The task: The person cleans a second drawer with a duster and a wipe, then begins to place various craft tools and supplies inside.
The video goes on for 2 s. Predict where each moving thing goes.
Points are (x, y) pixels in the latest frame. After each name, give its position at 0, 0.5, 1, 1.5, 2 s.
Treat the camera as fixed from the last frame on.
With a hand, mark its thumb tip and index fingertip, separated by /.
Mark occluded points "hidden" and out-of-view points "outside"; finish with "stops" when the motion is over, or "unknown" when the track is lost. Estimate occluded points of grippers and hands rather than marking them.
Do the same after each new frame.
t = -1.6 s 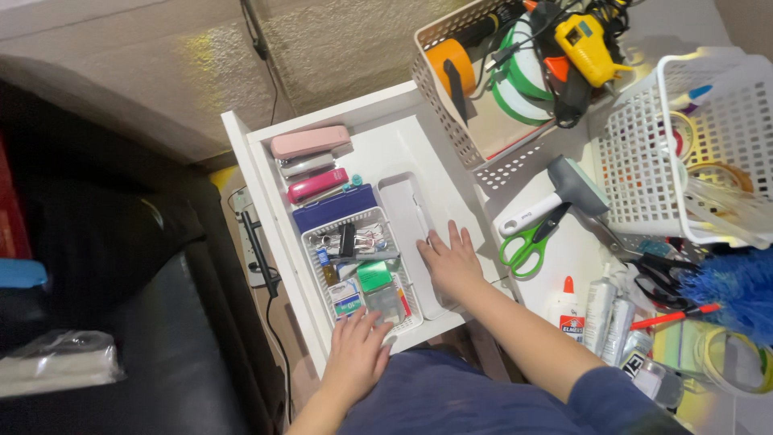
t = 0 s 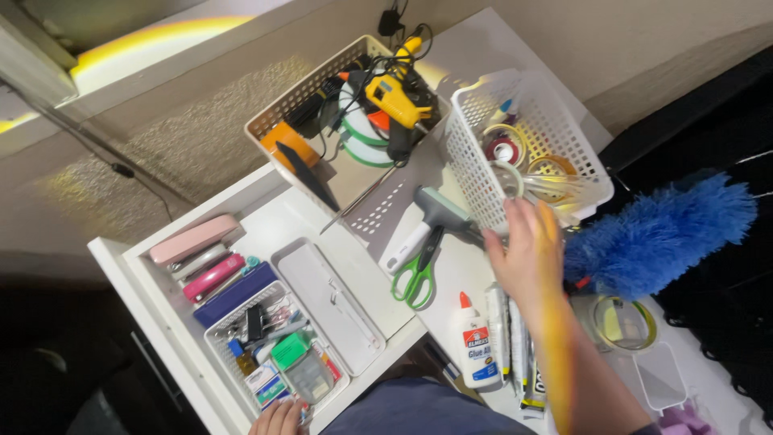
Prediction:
white perforated plastic basket: (525, 151) (520, 154) (531, 154) (518, 123) (529, 147)
right hand: (491, 236)/(508, 207) (490, 239)/(478, 221) (503, 229)/(503, 205) (498, 209)/(496, 180) (480, 373)/(502, 324)

